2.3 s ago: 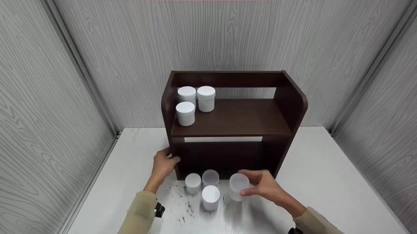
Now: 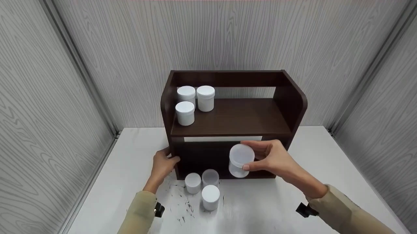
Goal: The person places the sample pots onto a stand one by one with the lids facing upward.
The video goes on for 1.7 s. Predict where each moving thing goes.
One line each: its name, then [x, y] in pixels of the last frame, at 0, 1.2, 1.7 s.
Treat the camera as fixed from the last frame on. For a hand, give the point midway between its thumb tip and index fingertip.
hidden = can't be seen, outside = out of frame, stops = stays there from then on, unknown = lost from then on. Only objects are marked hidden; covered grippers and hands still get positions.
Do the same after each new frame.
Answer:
translucent sample pot: hidden [223, 124] [213, 114]

